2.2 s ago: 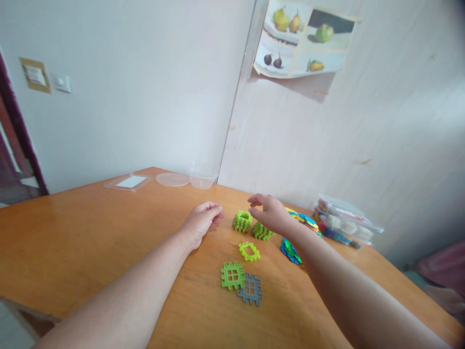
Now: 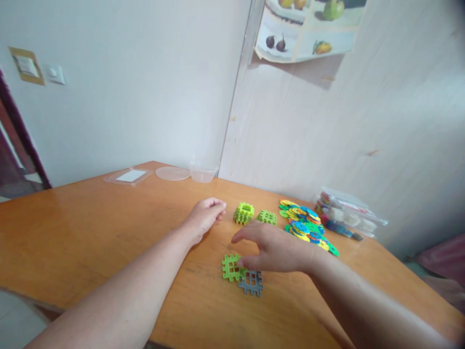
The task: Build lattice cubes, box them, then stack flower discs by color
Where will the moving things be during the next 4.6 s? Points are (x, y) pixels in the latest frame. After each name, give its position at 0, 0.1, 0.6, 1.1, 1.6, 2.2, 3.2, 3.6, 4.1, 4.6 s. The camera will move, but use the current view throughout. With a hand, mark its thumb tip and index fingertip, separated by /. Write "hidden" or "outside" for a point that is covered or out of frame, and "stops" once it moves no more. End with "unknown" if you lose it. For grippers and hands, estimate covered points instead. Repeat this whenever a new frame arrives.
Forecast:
green window lattice piece: (232, 268) (234, 267) (248, 221) (248, 221) (266, 208) (270, 213) (270, 213) (270, 213) (270, 213) hidden
gray window lattice piece: (251, 281) (251, 281) (251, 281) (251, 281) (251, 281) (251, 281) (250, 234) (248, 227) (273, 207) (270, 212)
left hand: (228, 203)/(226, 208) (228, 204)/(226, 209) (241, 214)/(238, 225) (241, 220)/(241, 223) (236, 211)/(236, 208) (232, 209)/(230, 210) (246, 228)/(241, 235) (244, 225)/(239, 229) (235, 211)/(231, 216) (228, 207)/(224, 212)
right hand: (242, 261)/(232, 244) (241, 279)/(229, 258) (247, 233)/(246, 215) (253, 218)/(247, 221) (266, 218)/(265, 202) (273, 218)/(271, 207) (254, 227)/(248, 233) (247, 236)/(249, 218) (276, 213)/(272, 205) (272, 223)/(274, 234)

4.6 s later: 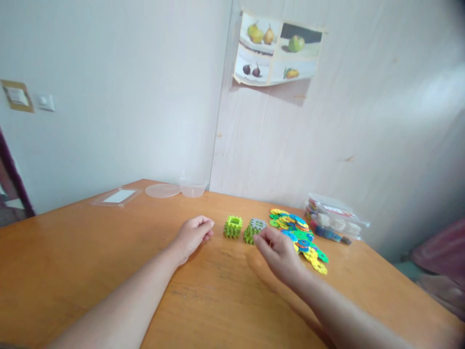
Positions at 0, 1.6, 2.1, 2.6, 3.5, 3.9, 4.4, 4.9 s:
clear rectangular plastic box: (193, 181) (197, 183) (197, 183) (197, 174) (222, 262) (237, 275) (232, 274) (232, 274)
left hand: (216, 223)/(214, 228) (192, 185)/(195, 183) (192, 184)/(194, 184) (193, 171)/(195, 168) (209, 283)/(223, 272) (243, 314)/(251, 291) (184, 201)/(188, 204) (195, 210)/(198, 219)

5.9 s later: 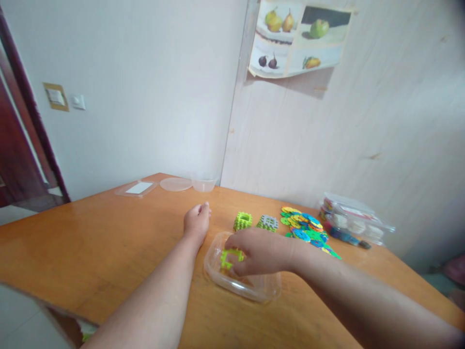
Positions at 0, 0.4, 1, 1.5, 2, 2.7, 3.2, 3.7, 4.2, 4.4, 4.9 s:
lime arch lattice piece: (244, 217) (244, 217) (244, 217) (233, 256) (230, 264) (230, 264) (230, 264) hidden hidden hidden hidden
green arch lattice piece: hidden hidden hidden (243, 219) (244, 218) (245, 216) (233, 256) (230, 263) stops
green arch lattice piece: hidden hidden hidden hidden hidden hidden (242, 220) (242, 220) (243, 221) (244, 214) (233, 253)
right hand: (235, 273)/(230, 259) (236, 249)/(233, 243) (247, 223)/(243, 212) (237, 269)/(232, 252) (238, 243)/(236, 236) (248, 223)/(244, 213) (237, 269)/(235, 253) (248, 217)/(245, 212) (246, 228)/(241, 217) (246, 219)/(243, 210) (236, 266)/(233, 251)

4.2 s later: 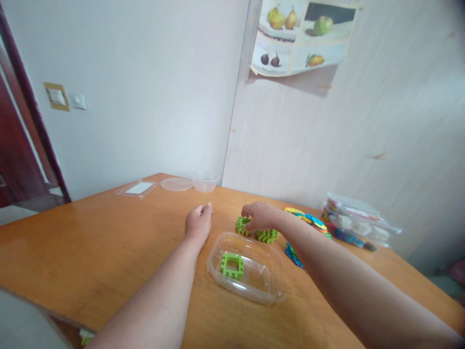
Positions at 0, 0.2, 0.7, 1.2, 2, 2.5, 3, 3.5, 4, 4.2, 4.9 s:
green arch lattice piece: (245, 222) (246, 215) (235, 255) (233, 262) stops
green window lattice piece: hidden hidden (244, 223) (244, 223) (244, 223) (258, 250) (260, 274) (260, 274) (260, 274) (260, 274) hidden
green window lattice piece: hidden hidden hidden hidden hidden (245, 225) (245, 225) (242, 224) (254, 225) (261, 254) (259, 273)
right hand: (249, 229)/(243, 218) (248, 221)/(246, 210) (239, 269)/(235, 254) (255, 216)/(252, 210) (247, 230)/(242, 220) (262, 260)/(254, 243) (260, 252)/(256, 243) (244, 236)/(237, 221) (254, 236)/(245, 219) (263, 268)/(253, 251) (252, 225)/(246, 215)

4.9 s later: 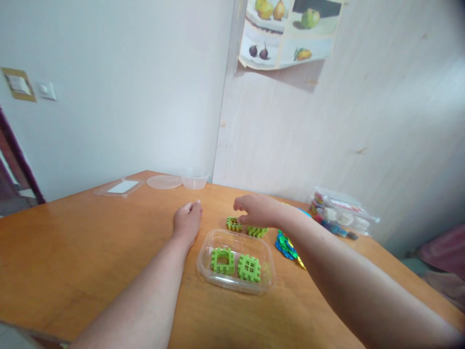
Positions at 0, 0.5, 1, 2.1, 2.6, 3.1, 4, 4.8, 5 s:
green lattice piece: (234, 223) (231, 220) (226, 251) (223, 257) stops
yellow window lattice piece: hidden hidden (230, 219) (234, 212) (251, 261) (251, 267) (251, 267) hidden hidden
green window lattice piece: hidden hidden hidden (234, 225) (234, 225) (234, 225) (251, 247) (250, 263) (250, 263)
right hand: (241, 221)/(236, 211) (236, 229)/(229, 218) (227, 270)/(214, 248) (235, 224)/(230, 210) (252, 272)/(243, 246) (237, 227)/(235, 218) (250, 258)/(242, 242) (266, 219)/(261, 207) (268, 233)/(260, 215)

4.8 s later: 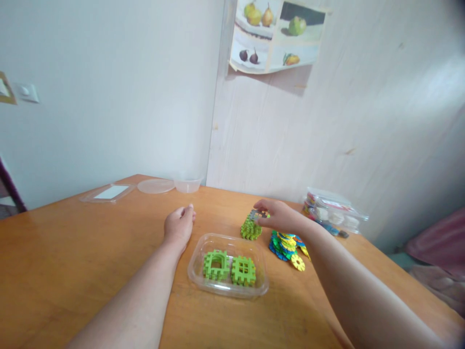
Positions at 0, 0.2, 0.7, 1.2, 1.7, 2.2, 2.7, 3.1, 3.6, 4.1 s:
green window lattice piece: hidden (255, 221) (255, 221) (255, 221) (255, 221) (255, 221) (255, 221) (258, 215) (249, 260) (246, 266)
gray window lattice piece: (256, 214) (256, 226) (246, 271) (246, 271) (245, 272) (247, 269) (245, 268) (245, 268) (245, 268) hidden
right hand: (259, 221)/(255, 209) (261, 236)/(253, 218) (261, 245)/(253, 229) (252, 233)/(251, 227) (247, 264)/(241, 262) (245, 261)/(241, 259) (258, 216)/(255, 208) (258, 219)/(255, 209) (250, 272)/(240, 250) (260, 221)/(257, 210)

